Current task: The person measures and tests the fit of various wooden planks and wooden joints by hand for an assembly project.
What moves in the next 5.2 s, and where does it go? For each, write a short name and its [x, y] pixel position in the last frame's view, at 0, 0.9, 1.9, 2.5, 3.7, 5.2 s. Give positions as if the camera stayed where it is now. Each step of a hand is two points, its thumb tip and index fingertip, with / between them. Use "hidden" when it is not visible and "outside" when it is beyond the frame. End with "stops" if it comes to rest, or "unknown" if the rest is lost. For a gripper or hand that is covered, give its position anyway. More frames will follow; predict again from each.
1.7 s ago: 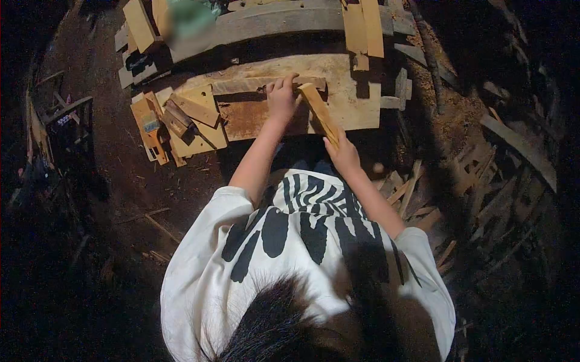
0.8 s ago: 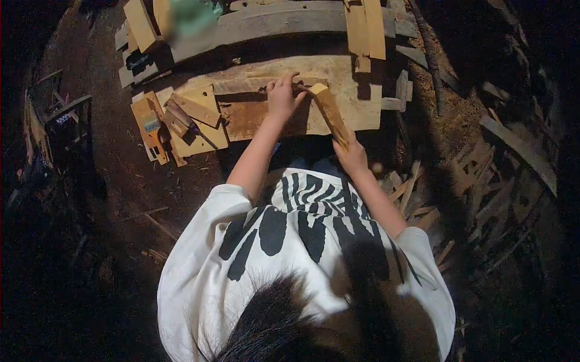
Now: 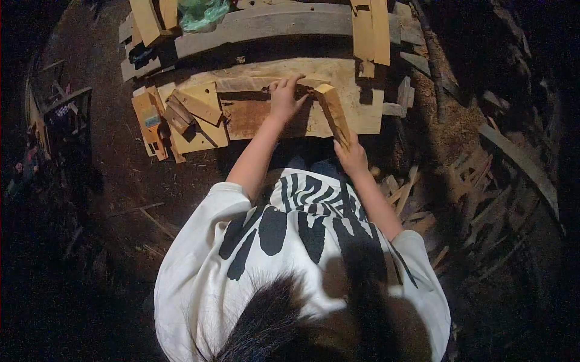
yellow wooden stick: [334, 115] [366, 123] [361, 117] stops
left hand: [305, 95]/[302, 75] [269, 79]/[264, 66] [196, 16]/[198, 12] [200, 15]/[198, 8] [286, 137]/[280, 132] [317, 98]/[316, 92]
right hand: [335, 142]/[346, 128] [359, 140]/[371, 133] stops

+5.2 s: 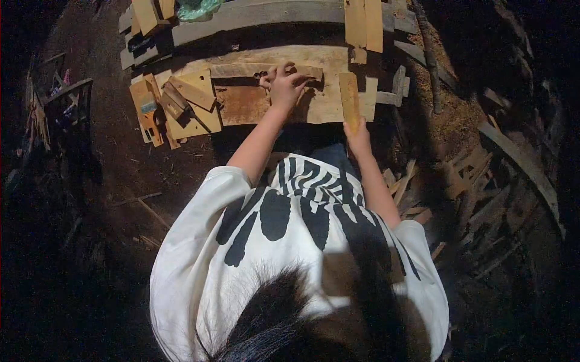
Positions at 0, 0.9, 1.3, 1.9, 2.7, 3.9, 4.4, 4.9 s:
yellow wooden stick: [351, 103] [330, 93] [331, 99] [332, 103] [333, 102] [332, 103] [330, 104] [350, 108]
left hand: [306, 82]/[305, 76] [305, 83]/[304, 80] [302, 83]/[299, 78] [302, 84]/[300, 80] [304, 84]/[300, 79] [304, 85]/[300, 79] [302, 84]/[300, 77] [286, 103]/[283, 86]
right hand: [345, 124]/[356, 119] [330, 118]/[341, 108] [333, 125]/[345, 112] [338, 129]/[348, 116] [339, 129]/[351, 116] [337, 132]/[349, 118] [337, 131]/[348, 118] [349, 128]/[361, 120]

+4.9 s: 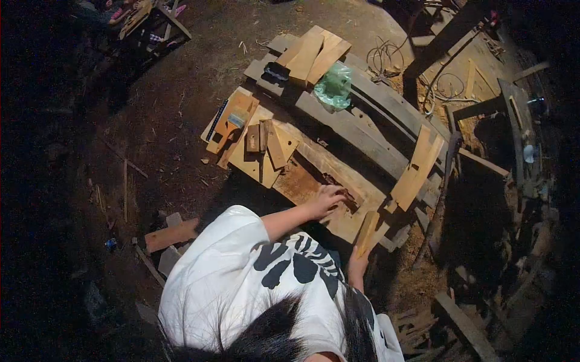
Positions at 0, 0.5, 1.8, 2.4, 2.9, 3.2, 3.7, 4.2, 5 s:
yellow wooden stick: [365, 234] [375, 230] [379, 227] [378, 230] [371, 231] [373, 232] [382, 231] [381, 230] [371, 231]
left hand: [335, 207]/[343, 196] [305, 202]/[281, 173] [303, 205]/[282, 170] [299, 202]/[291, 168] [306, 182]/[299, 176] [328, 107]/[325, 107] [329, 87]/[327, 87] [330, 87]/[328, 84] [325, 190]/[326, 188]
right hand: [357, 247]/[366, 245] [369, 242]/[381, 239] [372, 232]/[381, 232] [370, 234]/[379, 231] [363, 242]/[374, 237] [362, 242]/[375, 240] [374, 240]/[379, 239] [375, 241]/[380, 241] [361, 242]/[370, 244]

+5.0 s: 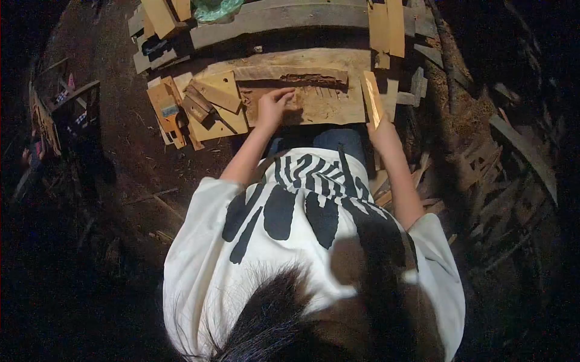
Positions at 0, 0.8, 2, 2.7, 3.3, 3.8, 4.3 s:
yellow wooden stick: [373, 104] [333, 112] [319, 104] [317, 101] [322, 99] [323, 104] [321, 99]
left hand: [290, 96]/[291, 92] [296, 87]/[292, 82] stops
right hand: [369, 124]/[382, 119] [338, 135]/[349, 127] [330, 127]/[337, 112] [329, 126]/[336, 110] stops

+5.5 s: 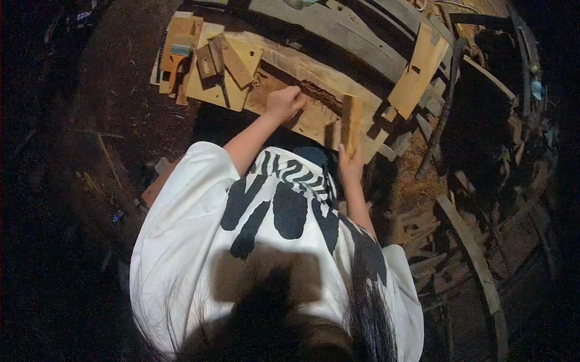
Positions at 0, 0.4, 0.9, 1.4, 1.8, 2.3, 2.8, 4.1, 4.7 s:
yellow wooden stick: [351, 126] [366, 143] [360, 143] [365, 145] [364, 143] [363, 142] [365, 144] [360, 118] [362, 119]
left hand: [304, 101]/[297, 96] [300, 124]/[296, 121] [306, 163]/[279, 165] [294, 227]/[258, 213] [297, 104]/[293, 96] [304, 86]/[310, 81] [297, 89]/[307, 86] [307, 95]/[311, 87] [309, 99]/[315, 97]
right hand: [341, 145]/[352, 142] [355, 158]/[365, 158] [349, 153]/[358, 155] [357, 149]/[362, 152] [356, 152]/[364, 153] [355, 150]/[363, 151] [355, 151]/[361, 153] [352, 127]/[368, 122] [347, 115]/[351, 110]

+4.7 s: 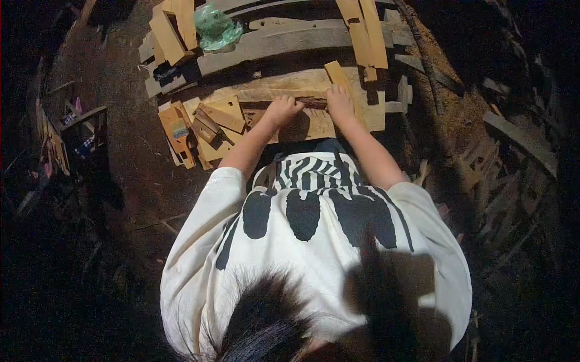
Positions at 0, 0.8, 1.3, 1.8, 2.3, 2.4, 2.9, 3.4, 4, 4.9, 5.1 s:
left hand: [293, 109]/[296, 104] [292, 105]/[286, 113] [313, 98]/[302, 100] [304, 107]/[302, 107] [301, 115]/[299, 110] [302, 117]/[302, 109] [306, 111]/[305, 116] [328, 135]/[336, 142] [231, 53]/[233, 57] [235, 91]/[232, 87] [263, 103]/[260, 86]
right hand: [331, 100]/[331, 94] [322, 106]/[322, 98] [327, 103]/[322, 96] [325, 98]/[323, 95] [322, 97]/[325, 93] [322, 97]/[325, 94] [323, 100]/[326, 100] [322, 147]/[321, 138] [379, 136]/[384, 134] [376, 135]/[381, 132] [358, 124]/[371, 113]

